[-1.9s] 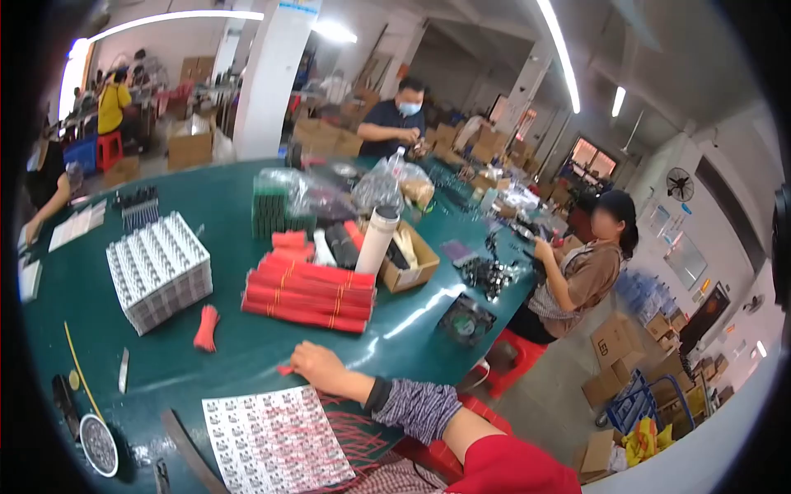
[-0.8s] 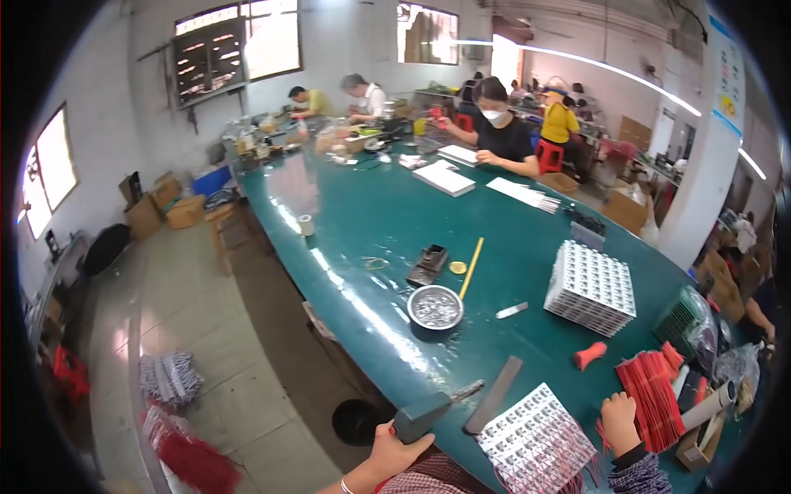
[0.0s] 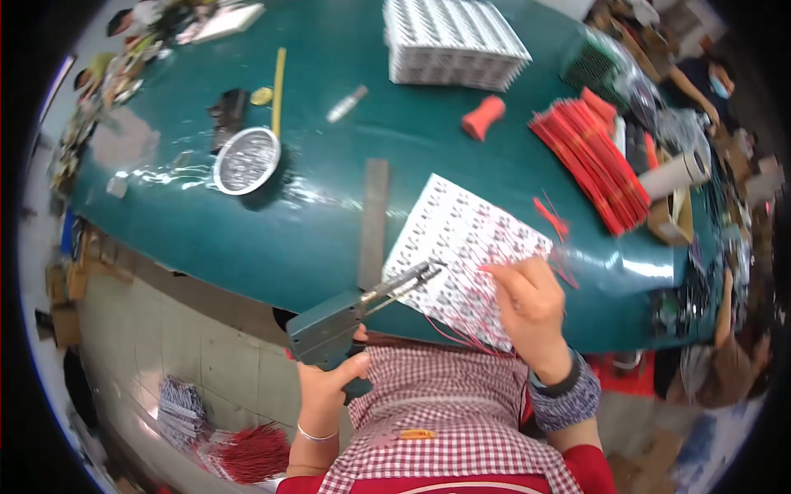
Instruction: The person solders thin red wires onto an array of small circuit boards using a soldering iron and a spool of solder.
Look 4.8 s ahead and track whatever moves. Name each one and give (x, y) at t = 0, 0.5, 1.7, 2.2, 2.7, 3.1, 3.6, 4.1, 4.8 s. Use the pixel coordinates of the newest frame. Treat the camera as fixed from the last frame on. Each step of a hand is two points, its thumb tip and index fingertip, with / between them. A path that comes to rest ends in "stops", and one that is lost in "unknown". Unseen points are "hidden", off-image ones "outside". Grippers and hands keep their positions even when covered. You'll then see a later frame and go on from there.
teal soldering gun: (329, 326) (353, 348) (361, 362) (361, 363) (367, 363) (372, 361) (363, 362) (359, 366) (362, 373)
few thin red wires: (488, 268) (451, 284) (447, 283) (451, 285) (442, 290) (441, 289) (441, 290) (446, 295) (439, 296)
left hand: (367, 356)/(351, 319) (381, 366)/(367, 344) (377, 369)/(373, 358) (378, 372)/(373, 357) (380, 372)/(376, 359) (379, 367)/(377, 359) (374, 371)/(371, 361) (376, 376)/(371, 359) (375, 382)/(371, 372)
right hand: (502, 283)/(491, 270) (463, 295)/(458, 287) (471, 296)/(458, 282) (467, 300)/(460, 288) (450, 301)/(453, 296) stops

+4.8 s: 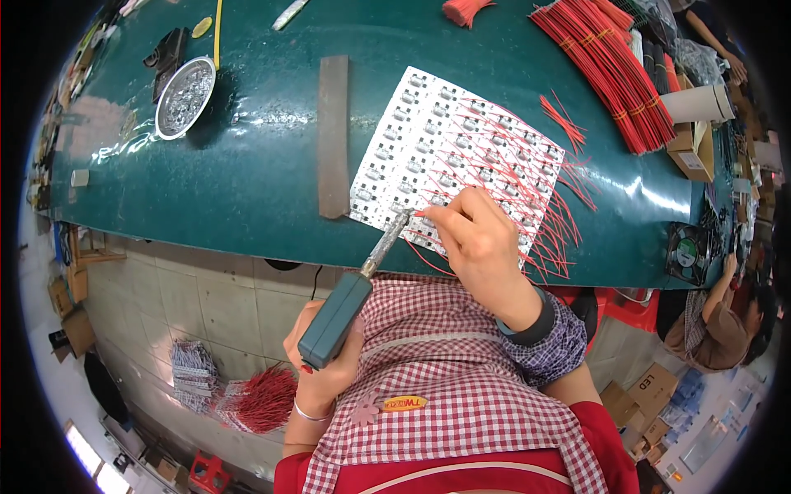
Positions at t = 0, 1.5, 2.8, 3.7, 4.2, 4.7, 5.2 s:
teal soldering gun: (337, 316) (333, 321) (303, 329) (311, 325) (310, 335) (314, 328) (302, 336)
few thin red wires: (420, 214) (416, 223) (443, 245) (379, 228) stops
left hand: (355, 325)/(348, 314) (351, 328)/(341, 313) (329, 328)/(315, 314) (329, 332)/(319, 320) (329, 336)/(321, 329) (329, 332)/(322, 324) (327, 335)/(314, 322)
right hand: (440, 222)/(436, 213) (431, 237)/(424, 228) (455, 259)/(452, 252) (390, 241)/(388, 237) (391, 242)/(389, 238) unknown

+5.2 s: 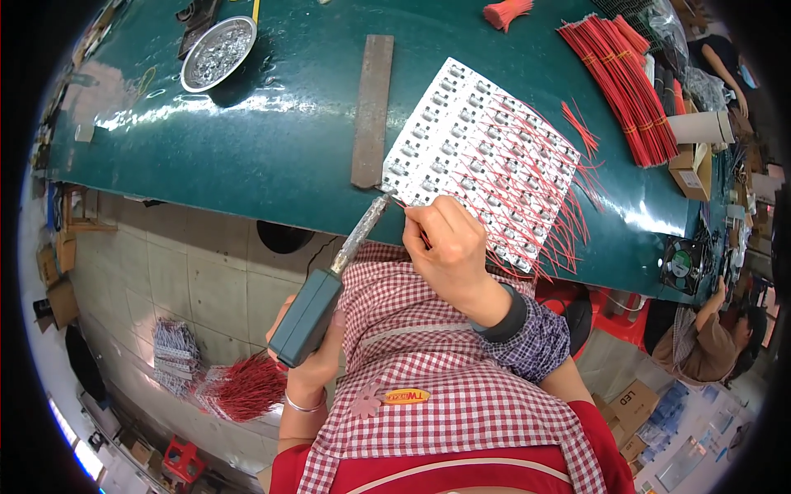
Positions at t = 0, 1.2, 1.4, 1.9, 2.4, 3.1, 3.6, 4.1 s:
teal soldering gun: (309, 314) (318, 302) (323, 298) (313, 316) (287, 302) (305, 280) stops
small bunch of thin red wires: (580, 127) (580, 127) (580, 127) (580, 127) (580, 127) (567, 119) (571, 113) (542, 120)
left hand: (335, 315)/(323, 300) (339, 309)/(330, 297) (341, 305)/(333, 294) (335, 311)/(327, 301) (314, 303)/(293, 281) (333, 287)/(317, 262) (334, 285)/(316, 260) (344, 293)/(321, 263)
right hand: (413, 219)/(417, 220) (428, 203)/(431, 204) (429, 201)/(432, 203) (428, 199)/(431, 201) (502, 176)/(506, 174) (570, 128)/(576, 124) (581, 120)/(582, 114) (561, 125)/(561, 122)

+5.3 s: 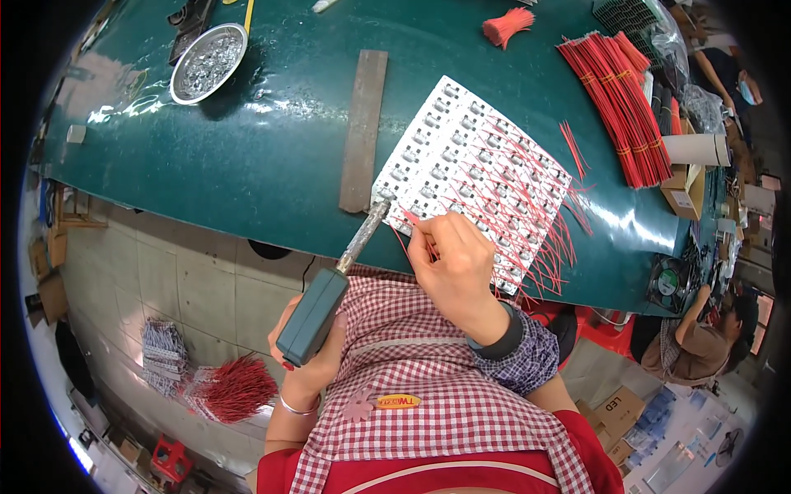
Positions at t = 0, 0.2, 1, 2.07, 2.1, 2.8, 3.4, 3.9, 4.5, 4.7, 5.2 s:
teal soldering gun: (314, 314) (318, 312) (310, 320) hidden hidden (328, 312) (315, 315) (312, 308) (320, 296) (324, 295) (328, 295)
small bunch of thin red wires: (413, 220) (412, 219) (413, 219) (418, 202) (419, 202) (418, 202) (458, 225) (420, 196) stops
right hand: (422, 231)/(428, 237) (422, 231)/(428, 238) (422, 228)/(429, 237) (434, 217)/(430, 209) (434, 216)/(429, 208) (432, 217)/(426, 208) (470, 243)/(467, 229) (436, 217)/(429, 204) (427, 211)/(424, 204) stops

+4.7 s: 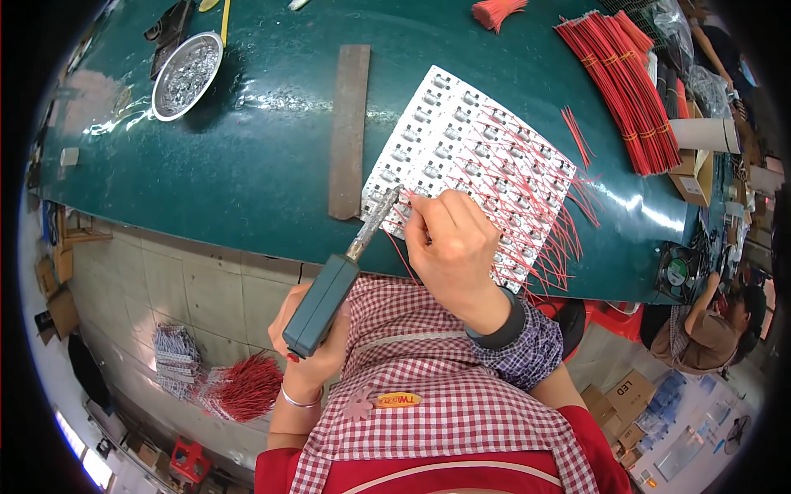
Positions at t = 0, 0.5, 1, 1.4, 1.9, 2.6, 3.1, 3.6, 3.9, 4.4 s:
small bunch of thin red wires: (409, 194) (409, 194) (413, 198) (445, 188) (425, 179) (423, 181) (423, 181) (426, 187) (463, 203) (419, 177)
left hand: (339, 308)/(332, 295) (340, 306)/(335, 298) (339, 310)/(330, 295) (339, 306)/(328, 289) (342, 304)/(335, 289) (344, 304)/(337, 295) (345, 303)/(339, 293) (343, 307)/(331, 289) (341, 300)/(330, 282) (345, 293)/(336, 276)
right hand: (422, 212)/(419, 205) (418, 211)/(416, 204) (425, 217)/(423, 213) (457, 209)/(457, 199) (434, 197)/(433, 190) (436, 199)/(432, 188) (433, 200)/(433, 191) (443, 207)/(441, 196) (474, 222)/(473, 206) (427, 194)/(429, 188)

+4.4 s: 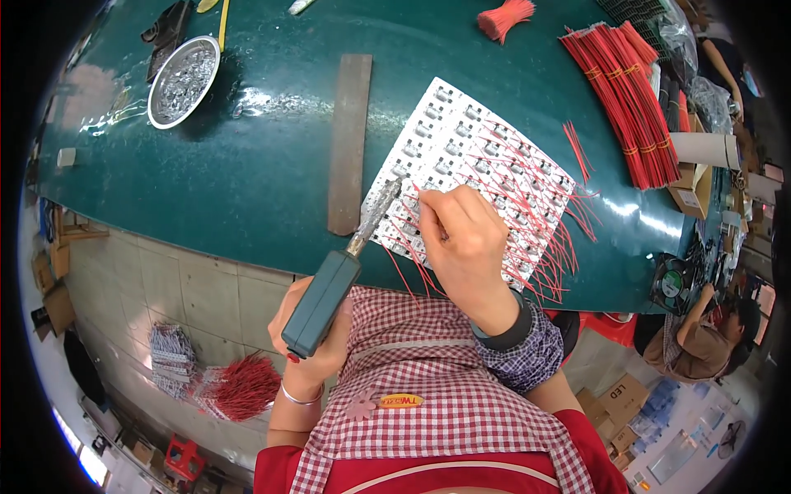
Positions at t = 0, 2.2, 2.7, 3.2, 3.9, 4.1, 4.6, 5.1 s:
small bunch of thin red wires: (419, 191) hidden (456, 236) (427, 179) stops

